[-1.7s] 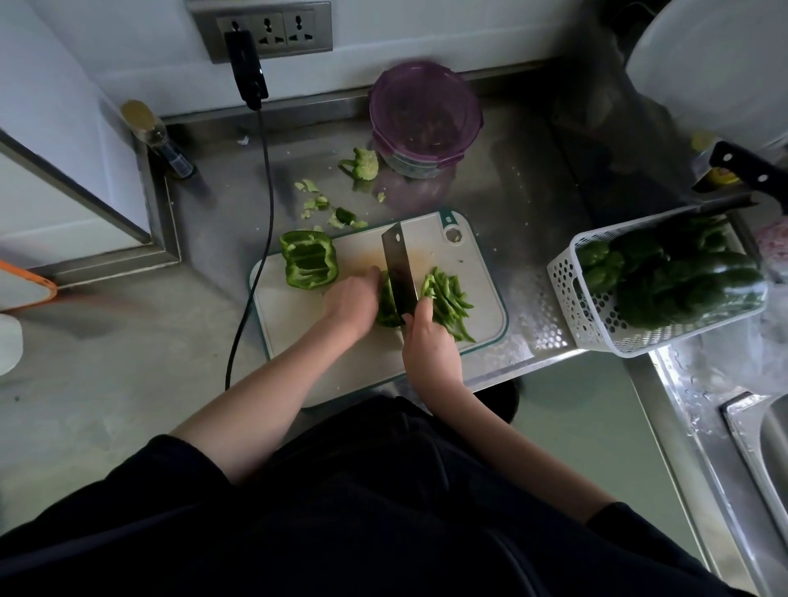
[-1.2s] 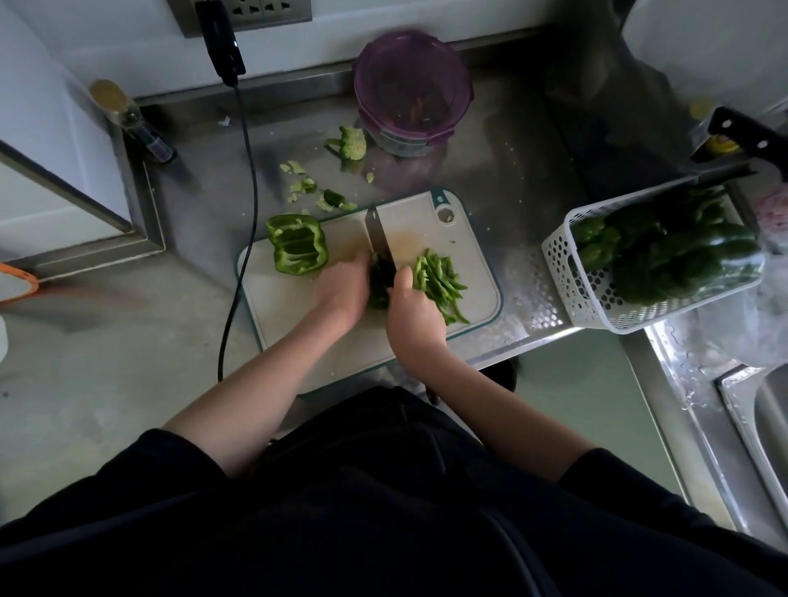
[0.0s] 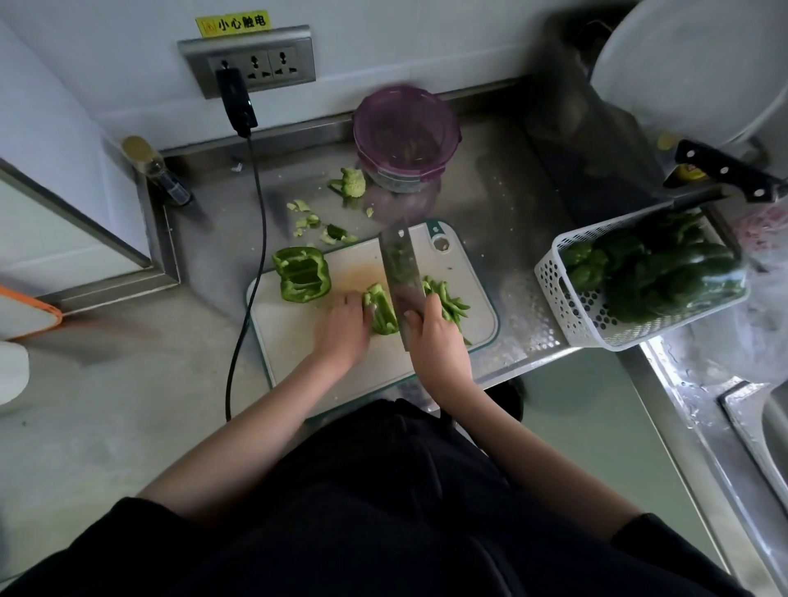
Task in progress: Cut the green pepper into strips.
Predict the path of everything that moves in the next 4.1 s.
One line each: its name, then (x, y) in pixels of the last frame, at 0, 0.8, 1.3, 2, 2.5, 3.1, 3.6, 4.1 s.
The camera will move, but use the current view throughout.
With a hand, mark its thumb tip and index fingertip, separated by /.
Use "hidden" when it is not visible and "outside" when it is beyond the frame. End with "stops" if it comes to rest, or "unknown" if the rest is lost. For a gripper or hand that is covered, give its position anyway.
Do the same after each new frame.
cleaver with black handle: (403, 281) (381, 280) (373, 265) (393, 283) (382, 283) (375, 266) (405, 274) (382, 282)
left hand: (370, 302)/(358, 303) (371, 305)/(363, 298) (371, 314)/(363, 306) (365, 309)/(361, 307) (364, 311)/(361, 306) (366, 313)/(360, 307) (365, 314)/(361, 308) (365, 332)/(358, 326)
right hand: (413, 311)/(421, 314) (415, 335)/(405, 316) (402, 310)/(396, 290) (407, 311)/(413, 313) (406, 329)/(407, 322) (391, 296)/(398, 298) (420, 301)/(425, 306) (397, 308)/(404, 318)

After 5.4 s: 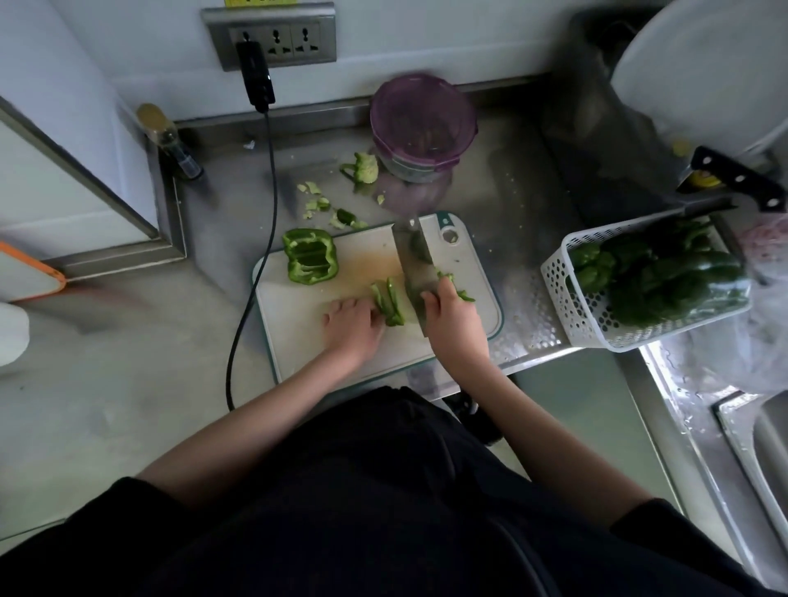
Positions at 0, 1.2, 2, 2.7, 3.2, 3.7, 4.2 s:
cleaver with black handle: (415, 265) (400, 275) (398, 275) (404, 270) (401, 275) (396, 275) (398, 268)
green pepper piece: (385, 303) (391, 313) (395, 320) (396, 316) (398, 318) stops
left hand: (382, 313)/(373, 312) (378, 305)/(372, 322) (384, 314)/(381, 319) (389, 321)/(386, 322) stops
right hand: (431, 291)/(433, 298) (421, 294)/(430, 313) (411, 304)/(416, 323) (417, 302)/(420, 323) (414, 309)/(419, 324) (410, 311)/(413, 329) (410, 292)/(415, 314)

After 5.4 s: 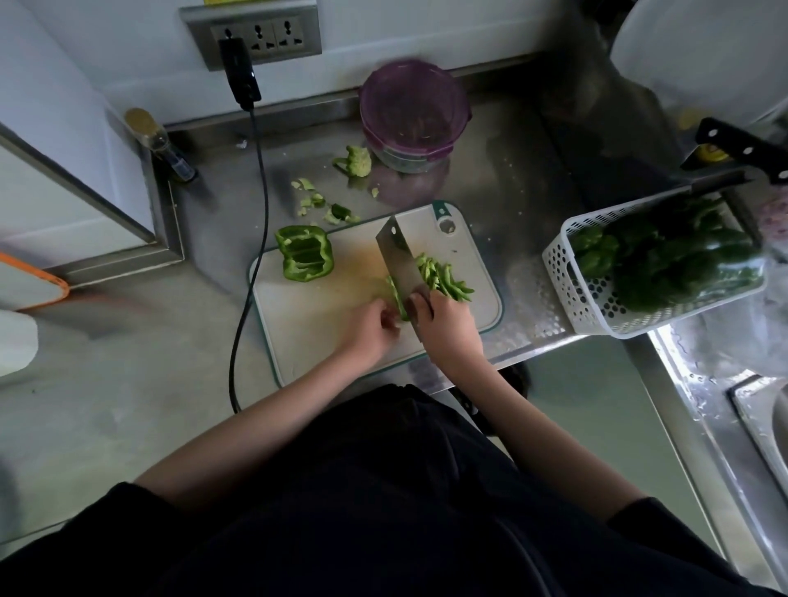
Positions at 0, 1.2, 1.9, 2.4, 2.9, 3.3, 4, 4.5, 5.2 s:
cleaver with black handle: (401, 265) (458, 241) (475, 255) (489, 259) (406, 232) (394, 245) (401, 258) (391, 265) (382, 264)
hollow green pepper half: (304, 252) (304, 252) (304, 252) (304, 252) (304, 254) (349, 294) (363, 296) (369, 298) (370, 294)
pile of green pepper strips: (443, 281) (424, 291) (449, 280) stops
left hand: (393, 324)/(396, 320) (401, 323)/(398, 292) (428, 307)/(426, 291) (434, 317)/(396, 260) (314, 296)/(316, 279) (322, 310)/(328, 304) (362, 315)/(349, 269) (368, 304)/(359, 280) (376, 306)/(357, 271)
right hand: (417, 293)/(419, 315) (464, 261)/(464, 289) (482, 269)/(485, 291) (493, 269)/(495, 294) (420, 259)/(430, 284) (413, 275)/(421, 299) (409, 282)/(414, 311) (399, 294)/(401, 322) (393, 291)/(399, 315)

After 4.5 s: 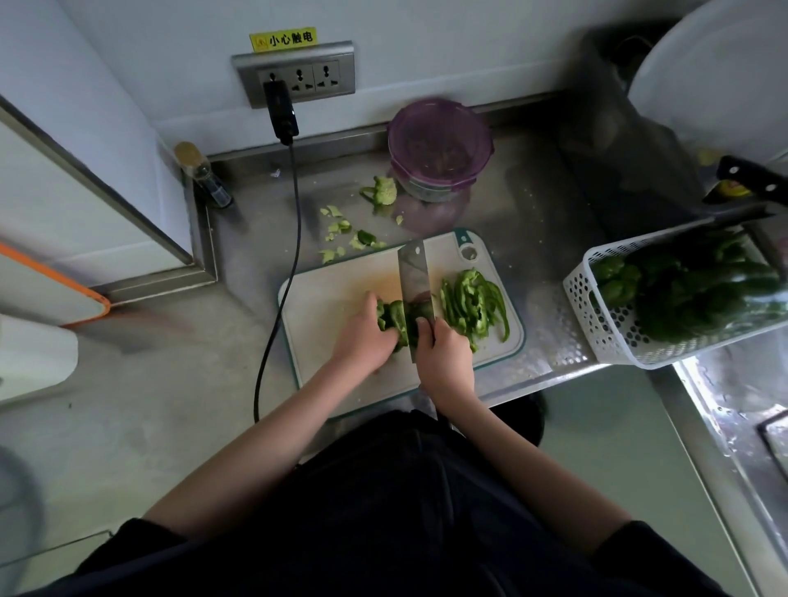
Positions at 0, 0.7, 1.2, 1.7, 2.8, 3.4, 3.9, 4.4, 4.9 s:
cleaver with black handle: (416, 291) (406, 288) (396, 271) (433, 270) (390, 302) (377, 297) (417, 289) (381, 294) (375, 297)
hollow green pepper half: (394, 321) (394, 318) (387, 326) (367, 330) (374, 328) (374, 324) (362, 338) stops
left hand: (393, 327)/(384, 303) (400, 330)/(381, 295) (386, 332)/(375, 300) (365, 335)/(357, 309) (381, 339)/(360, 315) (383, 337)/(359, 308) (361, 343)/(351, 317) (361, 344)/(352, 322) (373, 334)/(355, 325)
right hand: (423, 318)/(425, 346) (418, 315)/(423, 339) (406, 293)/(413, 316) (444, 291)/(441, 308) (401, 324)/(409, 324) (398, 345)/(395, 324) (421, 309)/(425, 317) (392, 317)/(397, 324) (386, 326)/(391, 334)

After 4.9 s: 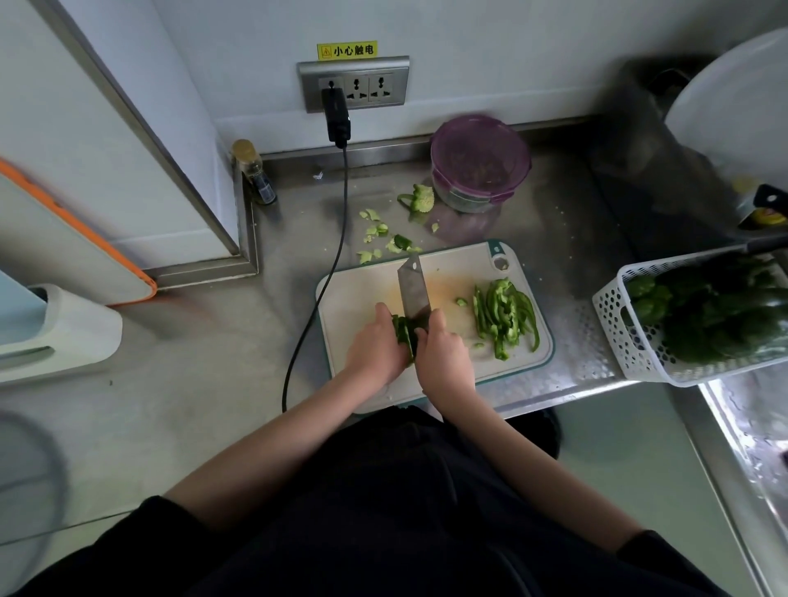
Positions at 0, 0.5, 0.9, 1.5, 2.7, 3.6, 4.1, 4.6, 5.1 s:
cleaver with black handle: (415, 298) (403, 296) (432, 291) (408, 299) (396, 303) (414, 305) (478, 299) (424, 306) (410, 306)
hollow green pepper half: (403, 334) (396, 330) (391, 336) (397, 336) (395, 329) (382, 334) (389, 337) (400, 338) (402, 335)
left hand: (409, 335)/(391, 324) (400, 337)/(383, 319) (389, 341)/(383, 320) (402, 334)/(385, 326) (403, 337)/(379, 313) (382, 334)/(371, 317) (388, 338)/(376, 320) (396, 340)/(380, 316) (397, 341)/(386, 324)
right hand: (423, 327)/(429, 335) (415, 332)/(417, 330) (441, 313)/(447, 321) (417, 328)/(422, 330) (420, 352)/(416, 330) (429, 336)/(438, 336) (492, 325)/(498, 333) (434, 335)/(443, 342) (423, 341)/(430, 342)

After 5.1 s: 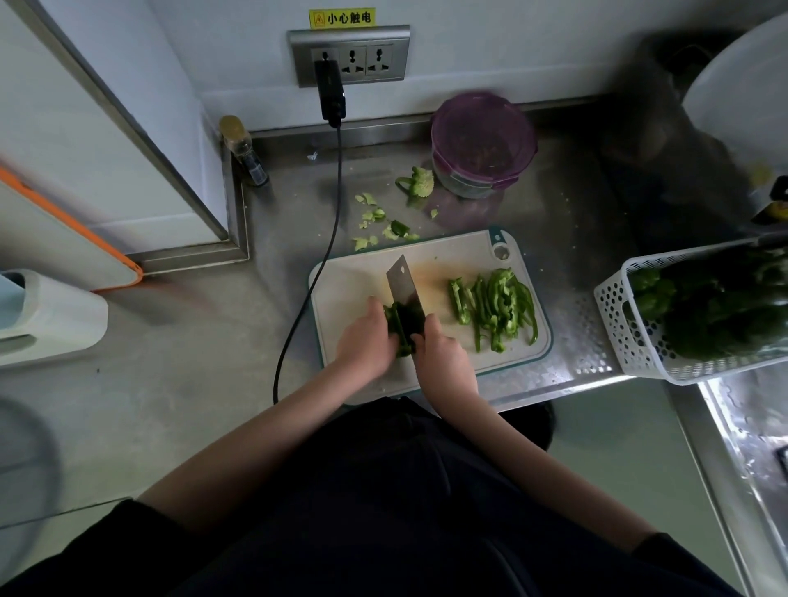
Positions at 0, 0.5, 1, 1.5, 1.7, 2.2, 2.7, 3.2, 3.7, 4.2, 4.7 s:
cleaver with black handle: (405, 297) (397, 294) (394, 294) (391, 290) (395, 289) (393, 286) (439, 287) (414, 295) (398, 293) (393, 291) (467, 280)
hollow green pepper half: (396, 326) (398, 322) (394, 324) (393, 326) (391, 327) (361, 326) (395, 328) (396, 331) (394, 328) (375, 337) (387, 327)
left hand: (391, 332)/(381, 315) (393, 331)/(380, 306) (390, 333)/(380, 302) (389, 333)/(381, 315) (387, 334)/(379, 317) (356, 322)/(349, 306) (388, 329)/(383, 310) (390, 333)/(384, 317) (393, 336)/(386, 313) (373, 334)/(368, 314) (384, 325)/(377, 308)
right hand: (418, 334)/(425, 335) (420, 342)/(418, 322) (424, 346)/(417, 321) (419, 337)/(411, 322) (416, 333)/(416, 318) (413, 324)/(411, 317) (448, 309)/(452, 316) (423, 327)/(430, 330) (423, 344)/(418, 326) (419, 339)/(415, 323) (478, 300)/(481, 311)

